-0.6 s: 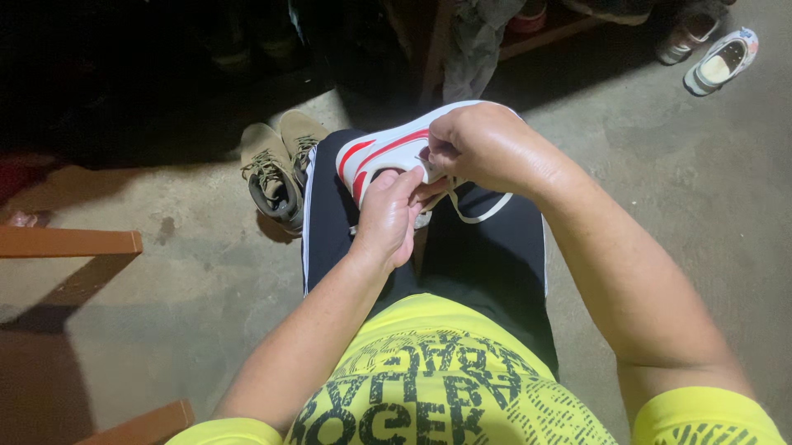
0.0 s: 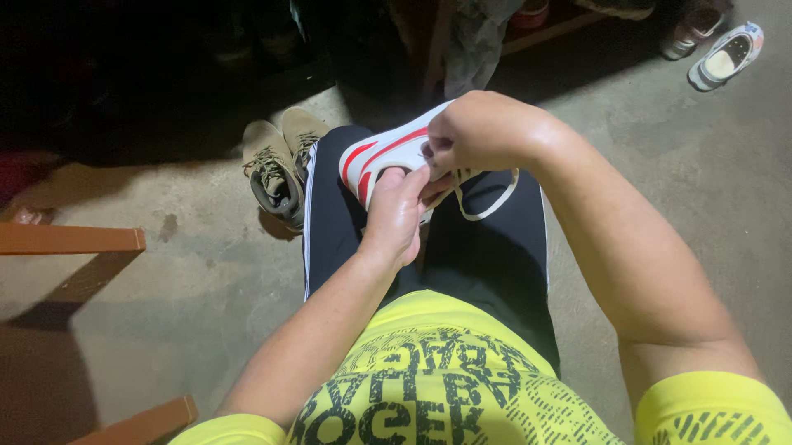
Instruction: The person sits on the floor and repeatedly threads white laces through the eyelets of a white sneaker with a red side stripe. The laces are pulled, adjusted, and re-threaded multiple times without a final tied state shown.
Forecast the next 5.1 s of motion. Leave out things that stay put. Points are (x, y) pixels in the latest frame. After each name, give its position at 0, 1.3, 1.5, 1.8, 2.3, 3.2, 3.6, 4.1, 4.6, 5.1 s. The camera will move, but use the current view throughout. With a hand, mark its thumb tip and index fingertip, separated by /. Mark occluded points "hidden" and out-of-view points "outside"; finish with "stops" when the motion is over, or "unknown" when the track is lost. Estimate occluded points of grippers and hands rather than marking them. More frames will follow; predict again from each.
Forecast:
white sneaker with red stripe: (415, 146) (421, 142) (429, 144) (435, 147) (457, 130) (570, 55) (529, 52) (456, 78) (463, 96) (417, 56)
white shoelace: (462, 198) (457, 191) (456, 179) (456, 180) (457, 160) (441, 123) (430, 109) (453, 99) (453, 99) (410, 79)
left hand: (427, 167)/(440, 157) (429, 166)/(428, 150) (429, 168)/(428, 153) (423, 172)/(422, 160) (419, 195)/(418, 172) (264, 209)/(252, 197) (290, 164)/(272, 138) (409, 120)/(413, 93) (401, 107)/(431, 92) (367, 92)/(393, 74)
right hand: (439, 167)/(447, 157) (447, 150)/(441, 137) (501, 154)/(479, 96) (501, 117)/(510, 98) (518, 77)/(518, 73) outside outside (539, 15)/(545, 10) (519, 20)/(526, 14) (419, 149)/(424, 152)

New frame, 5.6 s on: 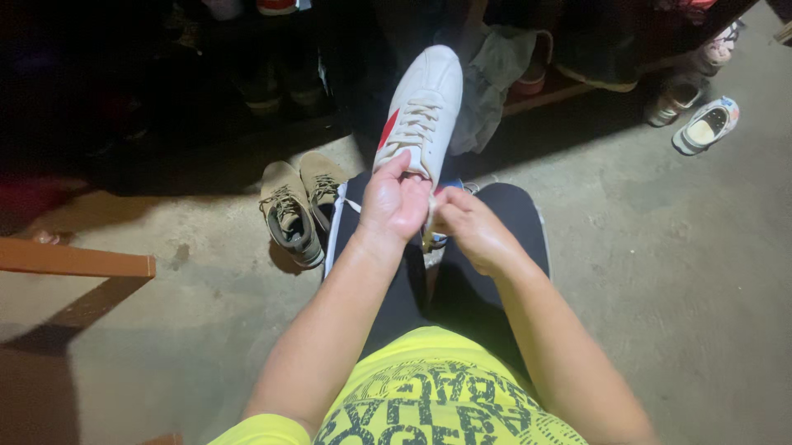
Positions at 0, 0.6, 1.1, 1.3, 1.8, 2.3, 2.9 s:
white sneaker with red stripe: (420, 121) (477, 174) (493, 180) (483, 181) (477, 177) (477, 185) (482, 187)
white shoelace: (421, 146) (510, 210) (551, 190) (507, 194) (458, 213) (464, 215) (550, 197)
left hand: (405, 150)/(414, 133) (465, 183)/(471, 170) (460, 177)/(480, 172) (430, 178)/(464, 175) (433, 216)/(451, 213) (439, 222)/(439, 236) (469, 228)/(472, 204)
right hand: (434, 208)/(431, 211) (543, 232)/(551, 250) (674, 211)/(669, 205) (540, 183)/(531, 172) (463, 216)/(457, 194) (478, 214)/(467, 177) (711, 185)/(704, 185)

